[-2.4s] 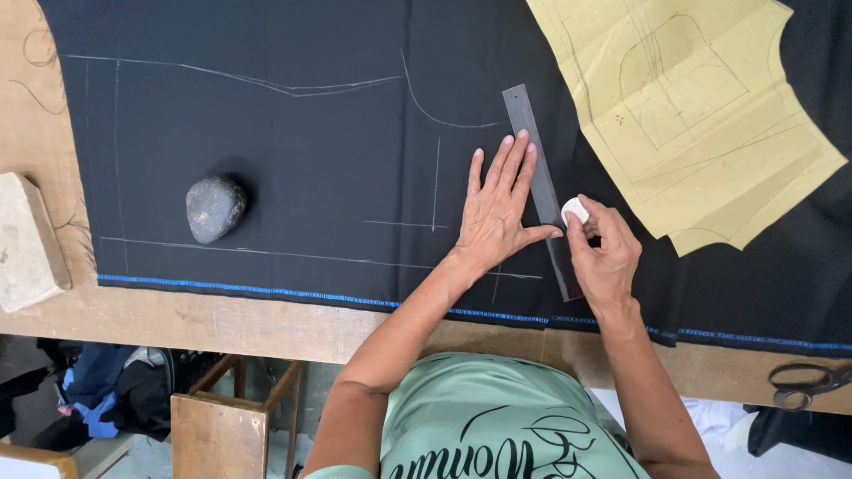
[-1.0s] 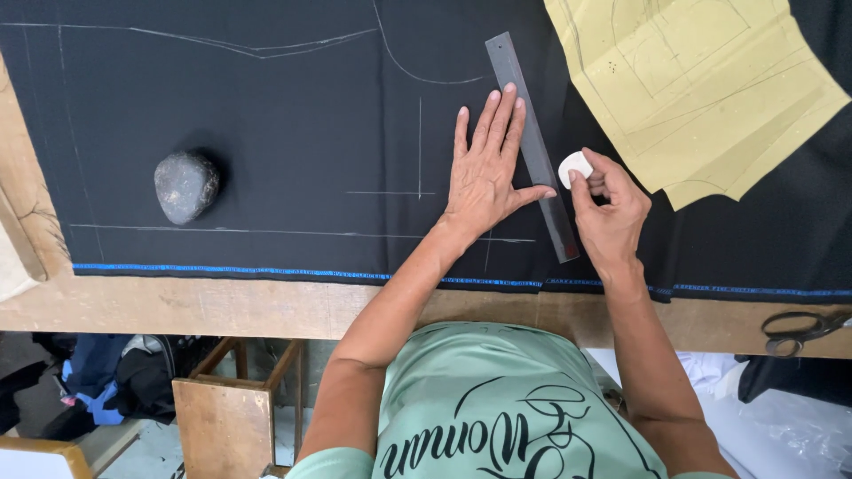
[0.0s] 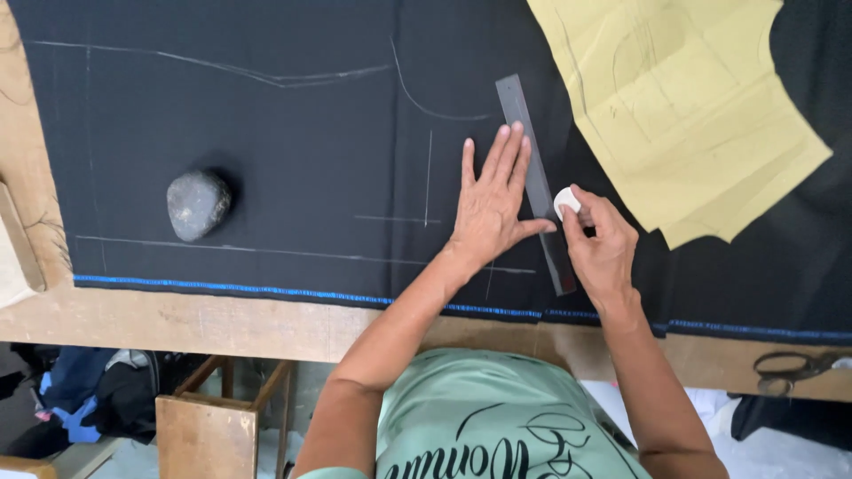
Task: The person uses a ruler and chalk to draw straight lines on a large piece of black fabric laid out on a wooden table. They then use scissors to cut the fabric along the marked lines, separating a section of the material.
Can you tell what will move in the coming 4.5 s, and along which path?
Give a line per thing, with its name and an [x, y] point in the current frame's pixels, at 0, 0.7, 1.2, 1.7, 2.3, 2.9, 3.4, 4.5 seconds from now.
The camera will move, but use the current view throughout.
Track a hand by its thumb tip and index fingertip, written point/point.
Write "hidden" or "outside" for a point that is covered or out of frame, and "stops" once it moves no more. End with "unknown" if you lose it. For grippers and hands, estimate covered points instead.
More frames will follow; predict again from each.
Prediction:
metal ruler: [537, 185] [536, 188] [523, 185] [473, 211] [492, 203] stops
white tailor's chalk: [567, 202] [547, 137] [610, 255] [570, 304] [529, 287] [515, 278] stops
left hand: [554, 232]/[531, 141] [552, 232]/[529, 143] [537, 227]/[521, 133] [464, 254]/[483, 183] [490, 295]/[498, 220] stops
right hand: [564, 207]/[573, 187] [543, 142]/[547, 120] [613, 256]/[620, 240] [568, 309]/[582, 290] [524, 293]/[543, 275] [515, 282]/[526, 265] stops

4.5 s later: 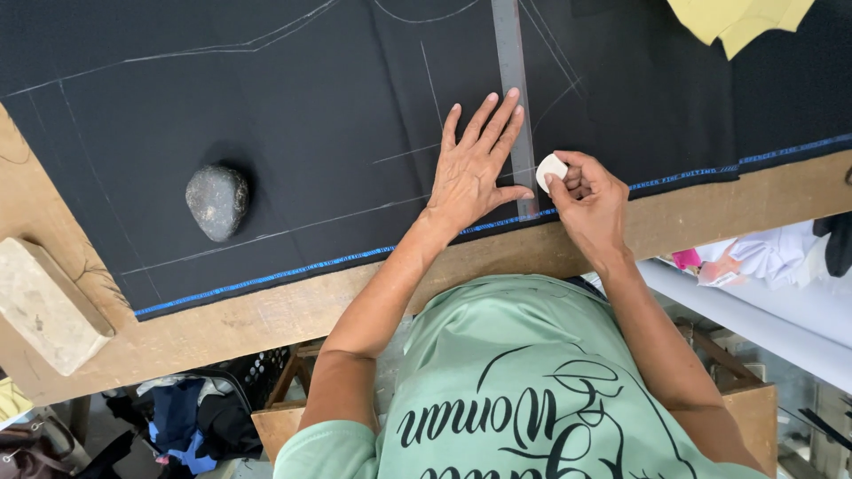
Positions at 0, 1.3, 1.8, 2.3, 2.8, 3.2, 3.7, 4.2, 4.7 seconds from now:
metal ruler: [515, 96] [517, 95] [515, 95] [520, 93] [528, 90] [529, 85] [539, 86] [543, 84] [550, 84]
white tailor's chalk: [551, 173] [550, 170] [547, 161] [548, 154] [547, 154] [550, 137] [549, 139] [552, 133] [553, 133]
left hand: [533, 199]/[523, 111] [532, 198]/[525, 111] [528, 198]/[524, 110] [526, 202]/[522, 106] [522, 200]/[528, 106] [521, 198]/[529, 104] [512, 196]/[535, 103] [510, 195]/[535, 103] [499, 189]/[544, 102]
right hand: [553, 176]/[558, 154] [549, 175]/[556, 153] [549, 168]/[557, 145] [550, 159]/[557, 139] [550, 159]/[558, 139] [550, 144]/[561, 122] [549, 144]/[559, 119] [549, 137]/[561, 113] [550, 136]/[561, 116]

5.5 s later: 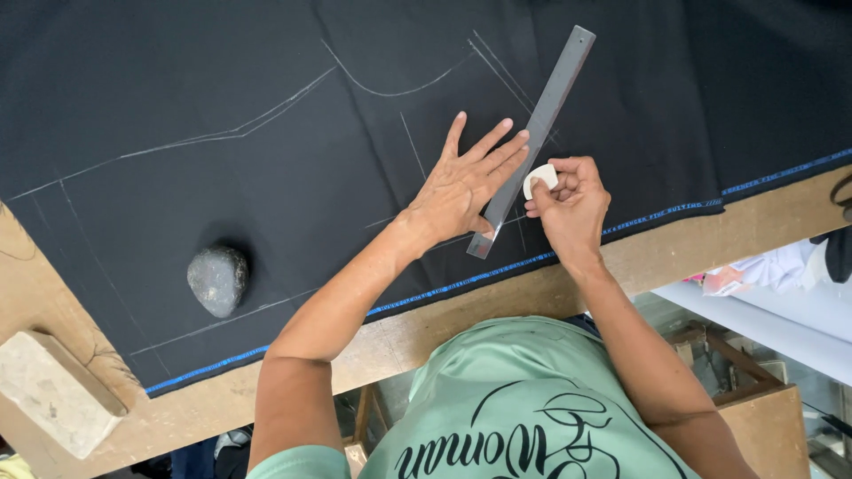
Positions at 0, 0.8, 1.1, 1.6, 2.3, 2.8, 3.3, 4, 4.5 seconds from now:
metal ruler: [532, 141] [536, 143] [536, 144] [538, 144] [541, 140] [533, 146] [481, 176] [375, 161] [286, 142]
white tailor's chalk: [539, 181] [538, 182] [545, 174] [545, 172] [560, 152] [595, 122] [628, 181] [585, 179] [492, 150]
left hand: [489, 236]/[529, 152] [481, 233]/[529, 153] [481, 235]/[529, 153] [480, 227]/[530, 151] [477, 221]/[532, 150] [472, 229]/[527, 154] [480, 194]/[466, 172] [370, 157]/[376, 152] [348, 150]/[323, 124]
right hand: [538, 183]/[548, 166] [536, 184]/[548, 167] [543, 175]/[556, 158] [543, 172]/[557, 157] [559, 152]/[574, 137] [597, 122]/[611, 108] [636, 169]/[635, 159] [586, 167]/[587, 157] [486, 142]/[484, 128]

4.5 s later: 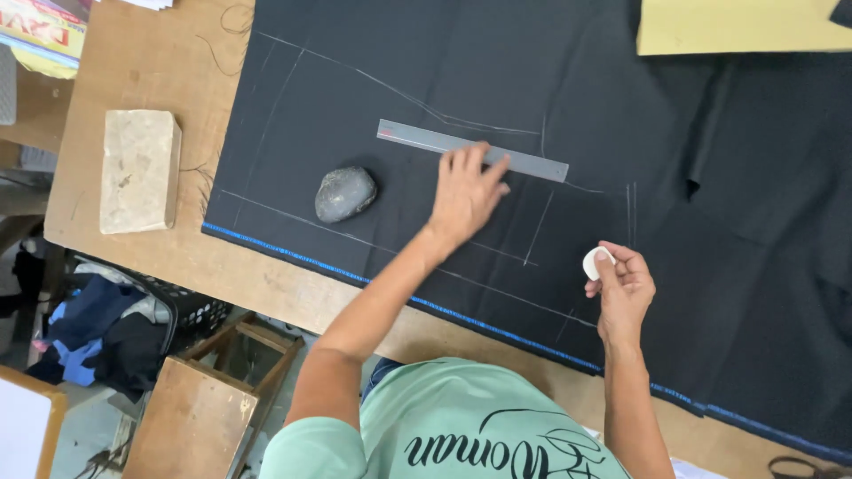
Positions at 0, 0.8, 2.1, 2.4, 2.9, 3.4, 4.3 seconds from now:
metal ruler: [473, 150] [498, 138] [498, 128] stops
white tailor's chalk: [598, 262] [549, 242] [565, 201] [566, 200] [587, 164] [570, 106] [522, 97]
left hand: [505, 187]/[507, 160] [543, 187]/[539, 146] [549, 178]/[543, 133] stops
right hand: [599, 254]/[602, 245] [549, 236]/[550, 224] [561, 201]/[568, 182] [562, 198]/[569, 181] [583, 165]/[594, 143] [567, 112]/[573, 85] [522, 98]/[513, 91]

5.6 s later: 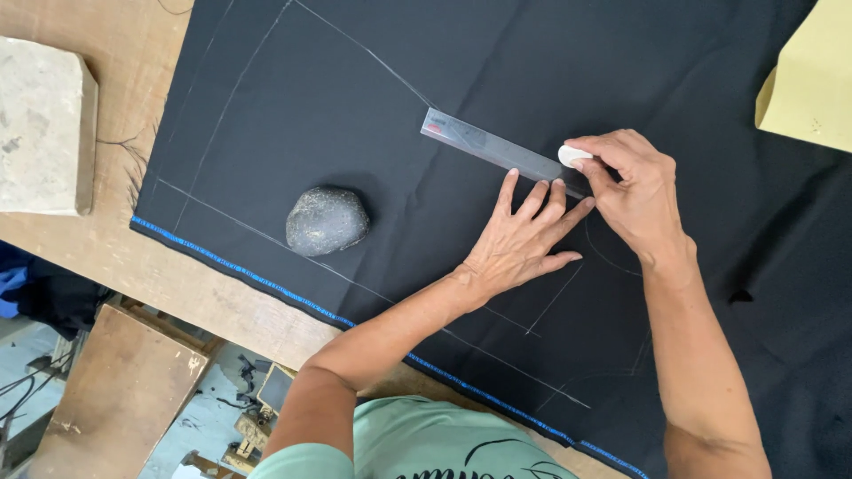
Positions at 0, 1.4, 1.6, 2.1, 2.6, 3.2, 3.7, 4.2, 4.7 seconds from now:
metal ruler: [539, 168] [539, 162] [538, 165] [525, 161] [519, 160] [509, 150] [506, 151] [497, 153] [496, 150]
white tailor's chalk: [574, 156] [521, 130] [538, 142] [510, 128] [511, 127] [486, 112] stops
left hand: [582, 251]/[591, 198] [580, 248]/[592, 202] [574, 247]/[586, 203] [578, 254]/[589, 205] [564, 248]/[575, 198] [560, 249]/[577, 201] [554, 249]/[571, 204] [514, 248]/[537, 208] [507, 248]/[533, 209]
right hand: [575, 155]/[563, 143] [525, 129]/[513, 118] [543, 139]/[529, 134] [512, 131]/[500, 117] [515, 129]/[502, 116] [494, 117]/[479, 104] stops

